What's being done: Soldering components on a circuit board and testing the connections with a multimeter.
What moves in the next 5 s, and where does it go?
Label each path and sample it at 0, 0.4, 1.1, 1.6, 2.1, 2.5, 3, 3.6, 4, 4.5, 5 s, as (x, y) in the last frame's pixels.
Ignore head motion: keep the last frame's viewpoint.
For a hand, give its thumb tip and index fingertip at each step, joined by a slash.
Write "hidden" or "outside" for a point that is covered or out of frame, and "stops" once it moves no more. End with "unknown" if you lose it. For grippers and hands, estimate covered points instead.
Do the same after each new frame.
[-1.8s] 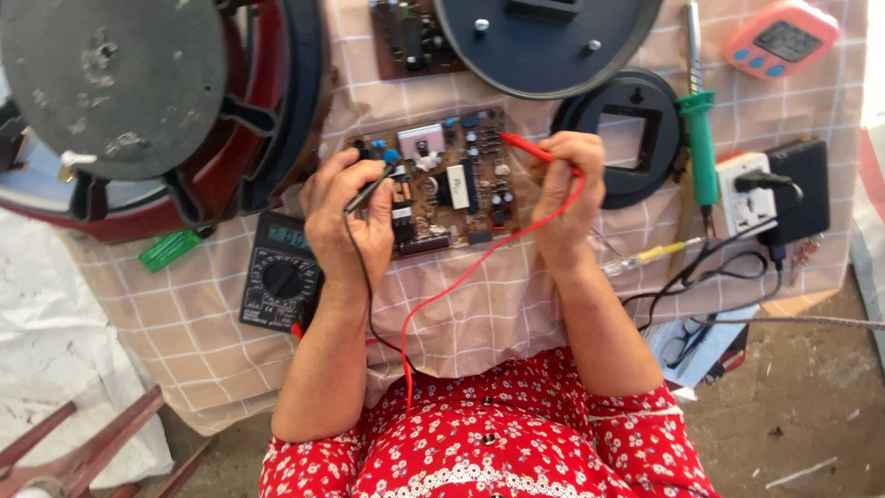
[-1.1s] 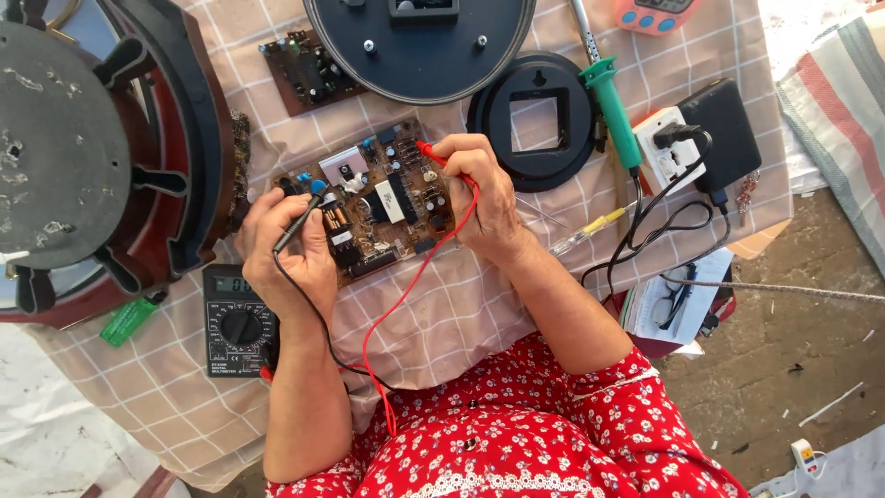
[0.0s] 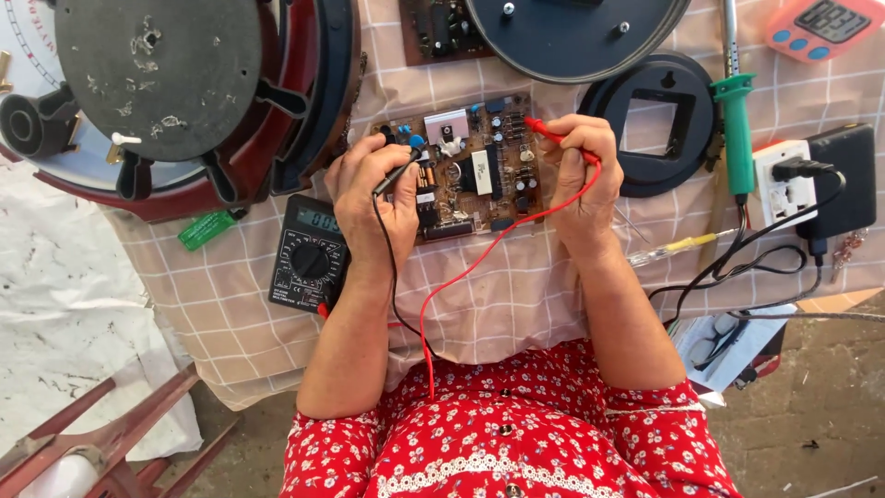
black multimeter probe: (393, 176) (396, 182) (402, 183) stops
red multimeter probe: (557, 138) (572, 145) (561, 144) (559, 145) (556, 146) (556, 146) (570, 153) (562, 149) stops
left hand: (415, 162)/(407, 162) (421, 166)/(410, 170) (424, 165)/(415, 166) stops
right hand: (577, 146)/(562, 148) (597, 148)/(581, 150) (584, 146)/(573, 150) (582, 148)/(570, 149) (576, 157)/(565, 152) (575, 156)/(563, 154) (592, 157)/(579, 160) (583, 154)/(572, 155) stops

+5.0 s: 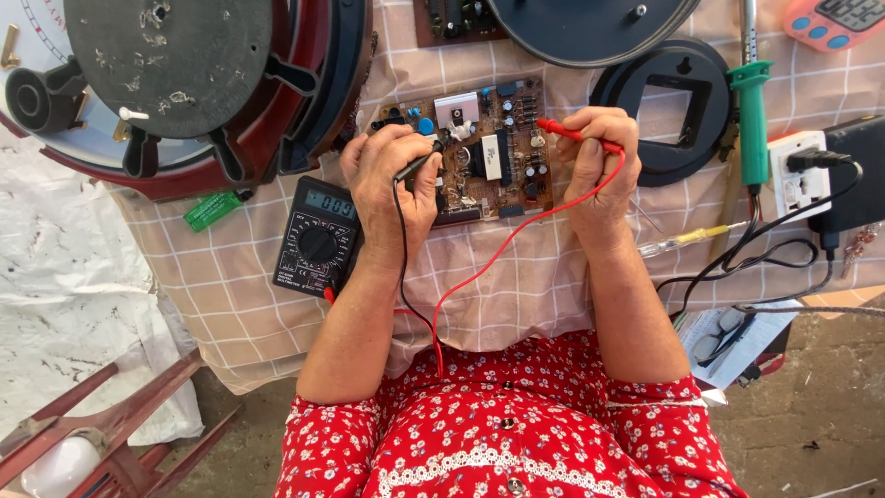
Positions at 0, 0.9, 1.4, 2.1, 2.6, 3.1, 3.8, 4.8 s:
black multimeter probe: (415, 165) (420, 175) (429, 171) stops
red multimeter probe: (575, 134) (589, 153) (584, 149) (581, 151) (569, 148) (562, 151) (582, 152) (584, 151)
left hand: (439, 151)/(429, 152) (447, 161)/(438, 164) stops
right hand: (596, 136)/(584, 138) (612, 145)/(601, 154) (606, 141)/(596, 147) (604, 136)/(592, 144) (592, 142)/(582, 145) (584, 144)/(575, 147) (606, 143)/(595, 149) (617, 135)/(603, 140)

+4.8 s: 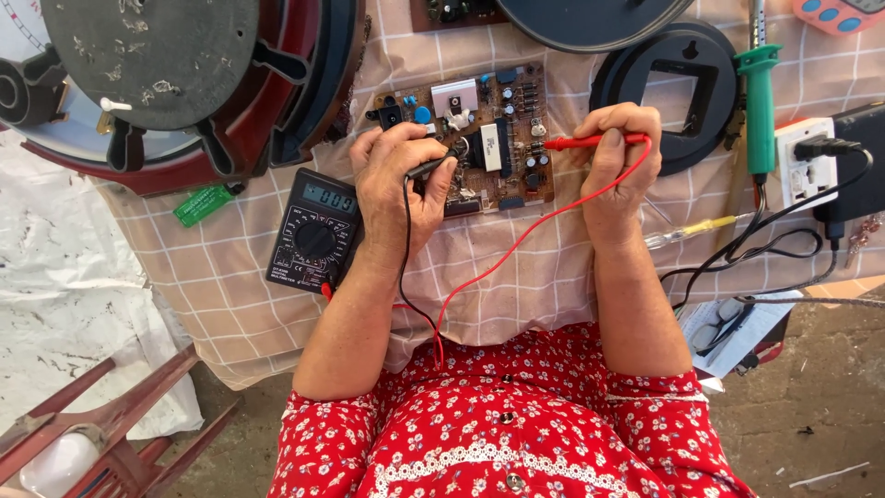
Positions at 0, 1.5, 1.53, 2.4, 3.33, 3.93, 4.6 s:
red multimeter probe: (588, 141) (589, 148) (591, 151) (591, 150) (589, 146) (604, 155) (595, 155)
left hand: (453, 155)/(442, 156) (450, 161)/(436, 168) (450, 162)/(436, 169) (457, 160)/(442, 165) (457, 161)/(442, 163) (448, 163)/(435, 173) (443, 164)/(431, 176)

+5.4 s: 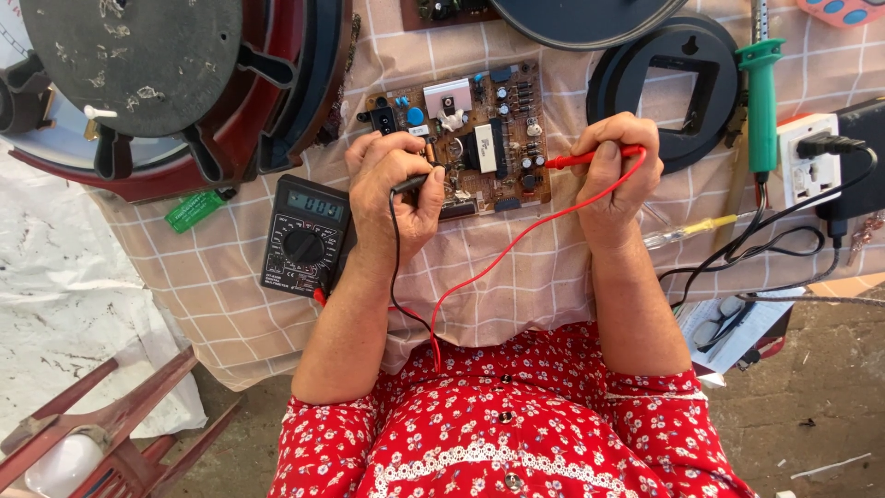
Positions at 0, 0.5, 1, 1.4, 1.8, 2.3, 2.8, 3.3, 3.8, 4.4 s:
black multimeter probe: (411, 184) (409, 182) (409, 182) (409, 180) (407, 181) (410, 196) (400, 236) (401, 226) stops
red multimeter probe: (589, 158) (578, 162) (567, 172) (570, 167) (571, 168) (578, 199) (590, 226) (584, 227) (573, 209) (578, 208)
left hand: (441, 167)/(428, 176) (439, 166)/(427, 175) (440, 165)/(428, 175) (439, 165)/(427, 174) (436, 168)/(426, 176) (443, 185)/(430, 189) (421, 226)/(413, 225) (426, 217)/(418, 214) (415, 213)/(409, 208) (419, 213)/(411, 209)
right hand: (610, 138)/(598, 141) (599, 146)/(588, 149) (585, 166)/(574, 164) (590, 156)/(575, 152) (589, 153)/(578, 151) (581, 188)/(569, 187) (611, 229)/(594, 223) (604, 225)/(592, 222) (591, 208)/(584, 206) (595, 207)/(582, 209)

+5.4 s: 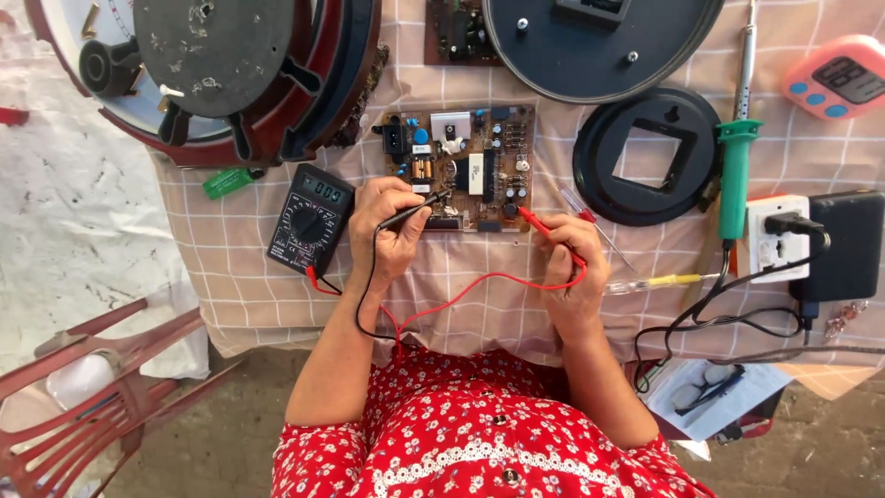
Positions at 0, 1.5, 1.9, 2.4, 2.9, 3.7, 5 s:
black multimeter probe: (405, 213) (371, 236) (376, 284) (361, 286) (378, 236) (376, 234) (378, 227)
red multimeter probe: (548, 232) (559, 240) (558, 244) (557, 248) (542, 242) (539, 240) (545, 246)
left hand: (429, 205)/(424, 202) (390, 231)/(386, 228) (394, 286)/(393, 282) (384, 288)/(381, 282) (398, 232)/(397, 228) (398, 229)/(396, 225) (400, 224)/(398, 222)
right hand: (561, 246)/(549, 239) (589, 249)/(572, 250) (589, 254)/(574, 254) (584, 261)/(572, 262) (558, 246)/(550, 250) (556, 249)/(550, 252) (572, 251)/(563, 252)

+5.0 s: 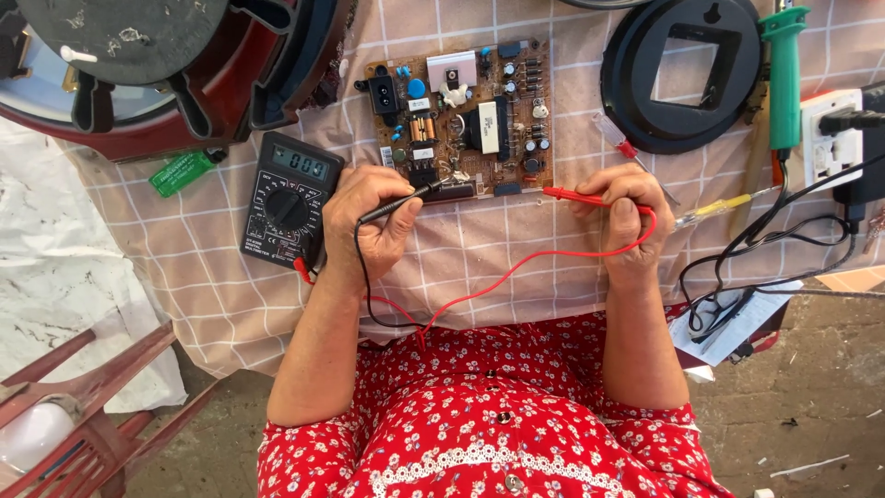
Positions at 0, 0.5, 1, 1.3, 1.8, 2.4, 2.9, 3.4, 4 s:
black multimeter probe: (393, 203) (390, 206) (390, 212) (369, 230) (366, 232) (372, 216) (377, 207) stops
left hand: (421, 195)/(415, 194) (419, 195)/(412, 194) (418, 203)/(409, 202) (387, 223)/(381, 223) (388, 220)/(381, 223) (399, 207)/(386, 209) (405, 204)/(393, 193) stops
right hand: (625, 200)/(606, 204) (605, 207)/(589, 207) (604, 204)/(588, 202) (605, 204)/(587, 205) (603, 203)/(587, 204) (604, 201)/(594, 198) (606, 206)/(589, 203) (602, 208)/(597, 203) (598, 211)/(594, 207)

